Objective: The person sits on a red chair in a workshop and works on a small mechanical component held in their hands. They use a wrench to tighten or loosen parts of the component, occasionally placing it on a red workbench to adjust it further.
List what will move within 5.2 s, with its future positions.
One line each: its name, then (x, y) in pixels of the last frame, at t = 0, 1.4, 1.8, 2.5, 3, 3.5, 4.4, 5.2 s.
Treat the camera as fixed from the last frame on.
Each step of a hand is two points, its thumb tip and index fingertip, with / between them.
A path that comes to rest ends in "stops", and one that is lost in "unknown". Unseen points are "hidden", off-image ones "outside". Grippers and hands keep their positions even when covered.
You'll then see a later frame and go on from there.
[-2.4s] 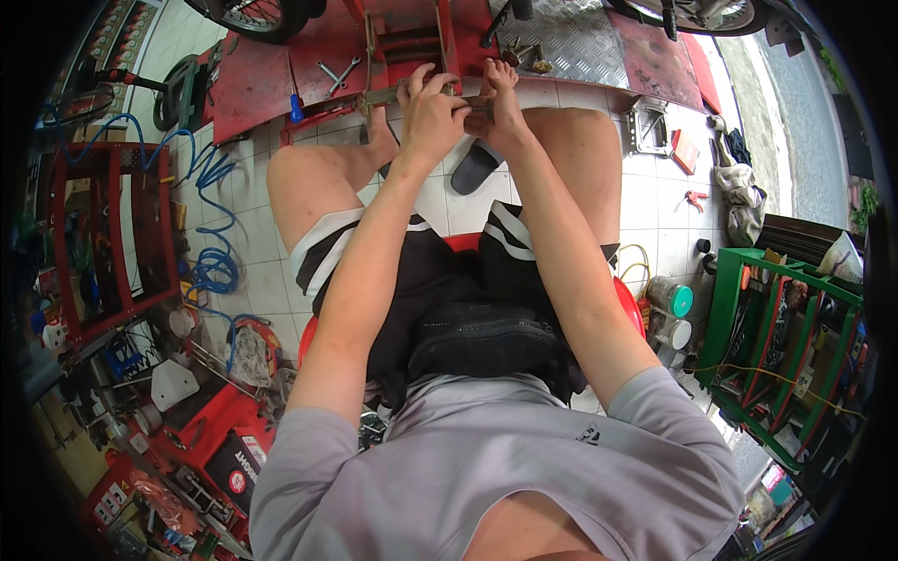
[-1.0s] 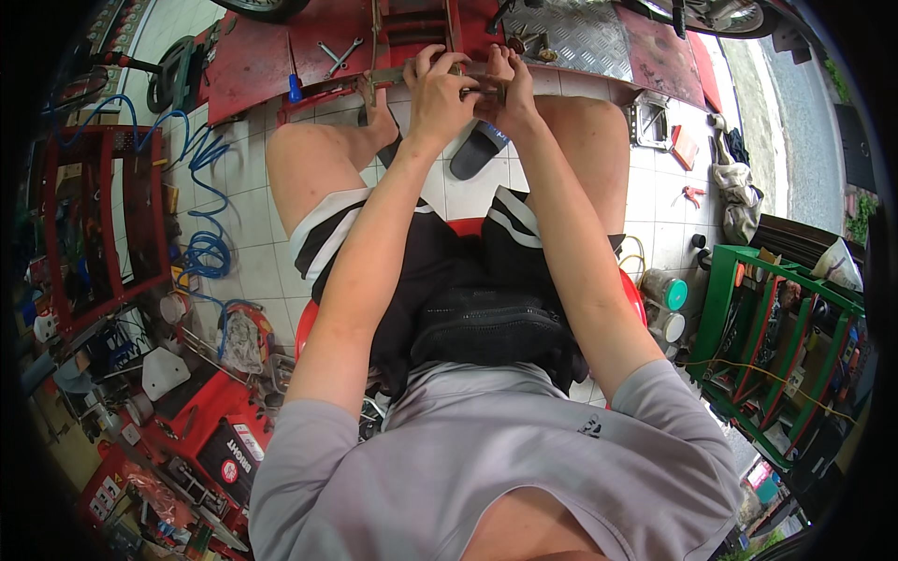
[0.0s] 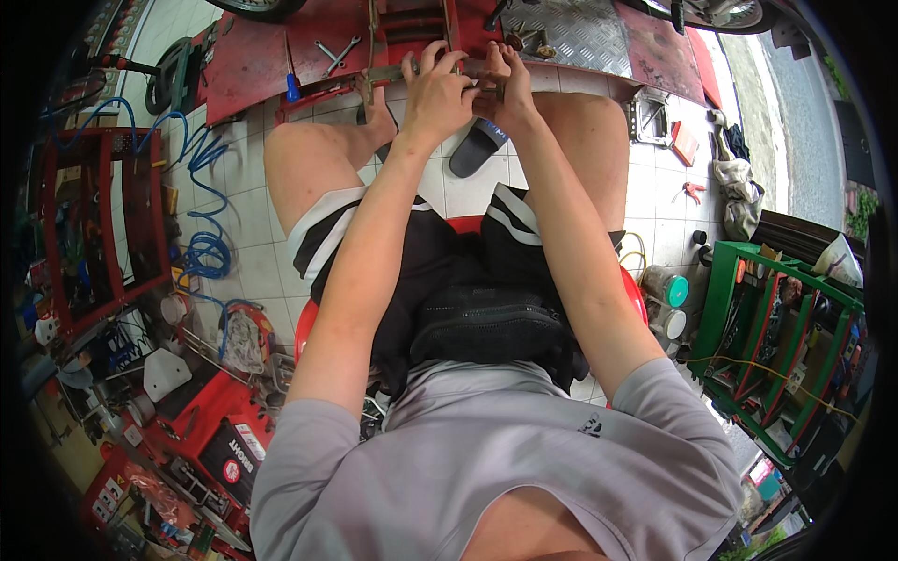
small brass-colored metal fitting: (488, 91) (494, 91) (489, 87) (536, 45) stops
left hand: (472, 93)/(472, 85) (478, 94)/(480, 86) (473, 85)/(472, 68) (519, 126)/(525, 121) (508, 172)/(506, 163) (506, 162)/(505, 158) (426, 82)/(415, 58) (410, 92)/(411, 62)
right hand: (507, 54)/(489, 58) (497, 61)/(506, 50) (496, 62)/(488, 80) (521, 40)/(521, 40) (502, 30)/(498, 32) (469, 96)/(471, 99) (480, 54)/(474, 57) (440, 66)/(444, 67)

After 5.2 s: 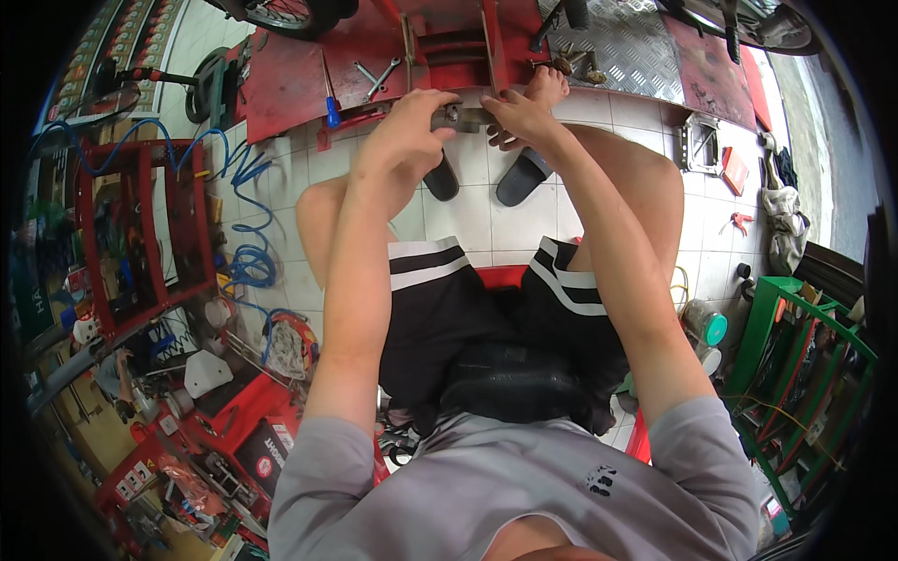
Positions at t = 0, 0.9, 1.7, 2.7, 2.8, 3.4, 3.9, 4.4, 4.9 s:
metal bracket frame with curved arms: (456, 118) (452, 113) (452, 111) (490, 58) (490, 58) (502, 66) (491, 93) (488, 95) (479, 105)
left hand: (450, 136)/(451, 100) (413, 95)/(406, 80) (417, 150)/(407, 132) (426, 80)/(429, 83) (425, 79)/(428, 83) (440, 82)/(440, 84) (447, 82)/(443, 91) (474, 97)/(461, 97) (466, 116)/(451, 100)
right hand: (482, 102)/(487, 99) (469, 101)/(478, 103) (477, 103)/(477, 109) (549, 22)/(525, 43) (549, 21)/(524, 43) (573, 45)/(539, 50) (535, 86)/(535, 91) (534, 69)/(524, 79) (514, 105)/(514, 74)

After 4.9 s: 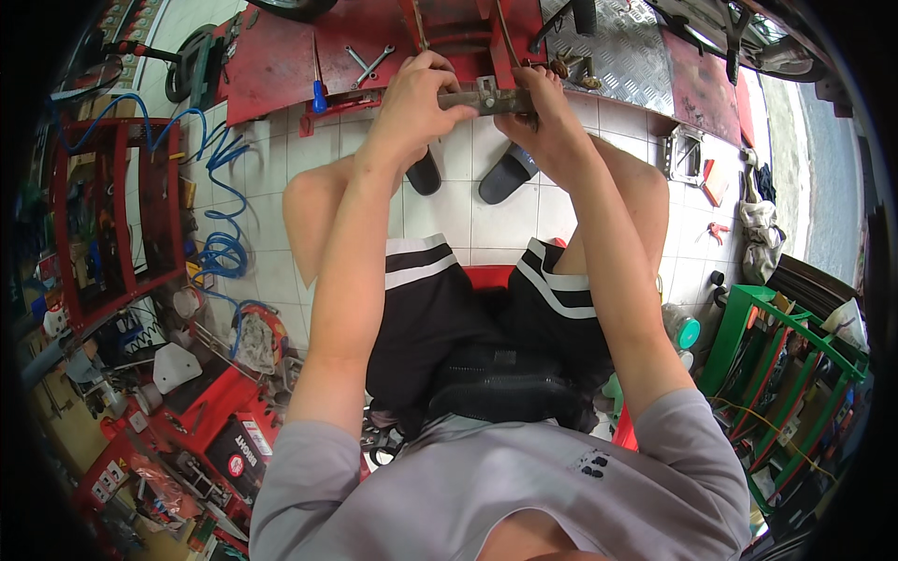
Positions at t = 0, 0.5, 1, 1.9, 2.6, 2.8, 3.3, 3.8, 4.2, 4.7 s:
metal bracket frame with curved arms: (480, 101) (488, 104) (487, 107) (485, 121) stops
left hand: (469, 111)/(454, 93) (487, 115)/(486, 91) (483, 105)/(492, 92) (496, 120)/(501, 122) (505, 109)/(490, 122) (502, 110)/(490, 120) (498, 113)/(490, 120) (503, 112)/(497, 120) (503, 113)/(500, 119) (496, 113)/(492, 117)
right hand: (516, 105)/(520, 74) (515, 86)/(515, 81) (535, 124)/(544, 119) (501, 121)/(493, 127) (493, 125)/(495, 124) stops

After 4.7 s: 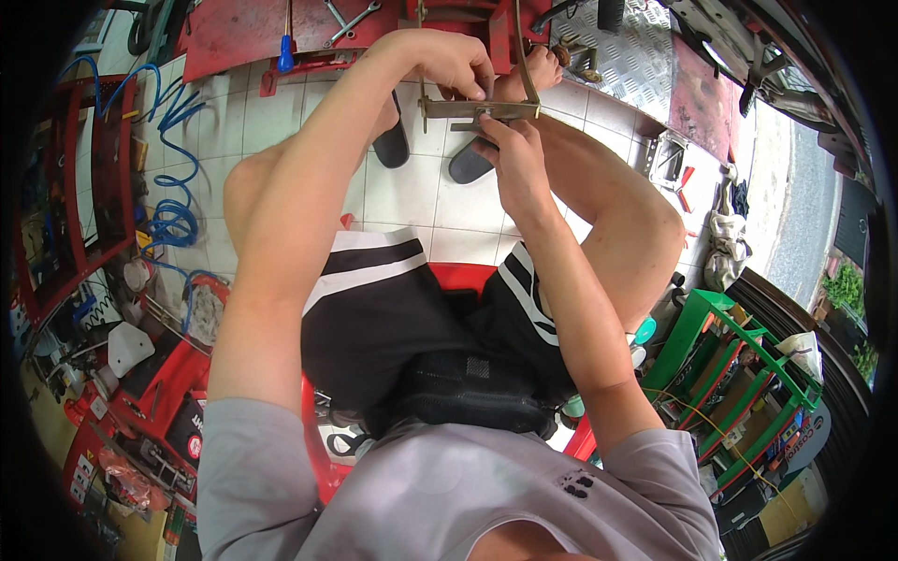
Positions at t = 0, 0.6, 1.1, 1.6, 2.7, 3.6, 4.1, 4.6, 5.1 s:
dark round metal fitting: hidden hidden hidden hidden (571, 63) (561, 62) (556, 60) (516, 70) (473, 78)
left hand: (491, 100)/(483, 101) (488, 99)/(488, 101) (498, 103)/(481, 106) (500, 90)/(492, 92) (546, 100)/(547, 78) (467, 119)/(479, 106) (483, 126)/(486, 113) (469, 106)/(484, 91) (465, 101)/(470, 80)
right hand: (483, 115)/(480, 113) (484, 116)/(479, 114) (485, 115)/(479, 113) (490, 116)/(481, 111) (577, 82)/(563, 82) (555, 57)/(554, 53) (553, 57)/(549, 67) (515, 75)/(499, 66) (503, 112)/(480, 97)

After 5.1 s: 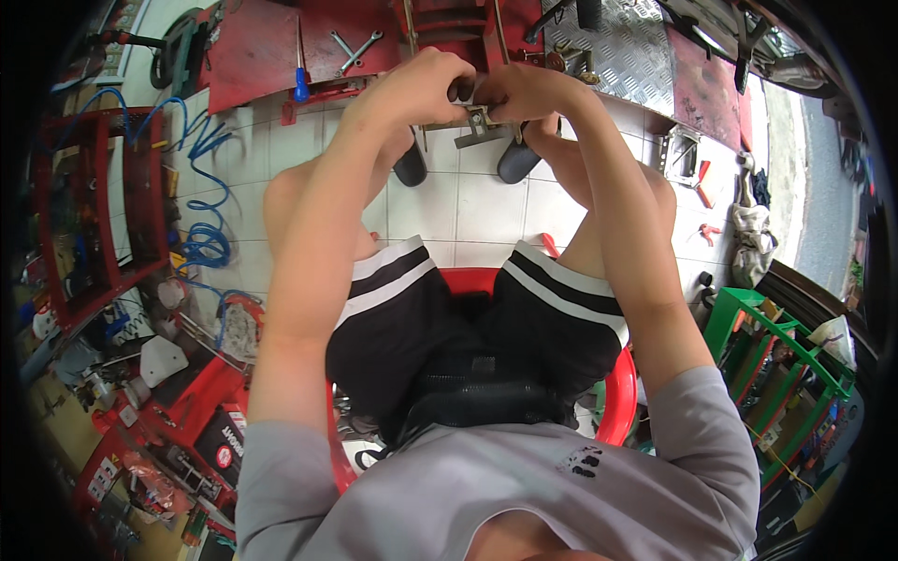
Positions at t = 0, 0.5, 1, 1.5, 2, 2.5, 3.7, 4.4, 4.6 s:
left hand: (459, 113)/(462, 93) (456, 127)/(452, 112) (462, 122)/(443, 126) (466, 119)/(449, 129) (464, 113)/(453, 123) (468, 111)/(453, 118) stops
right hand: (497, 120)/(476, 109) (478, 111)/(451, 100) (472, 110)/(449, 98) (477, 111)/(456, 98) (479, 118)/(456, 98) (476, 109)/(454, 98) (480, 121)/(460, 98) stops

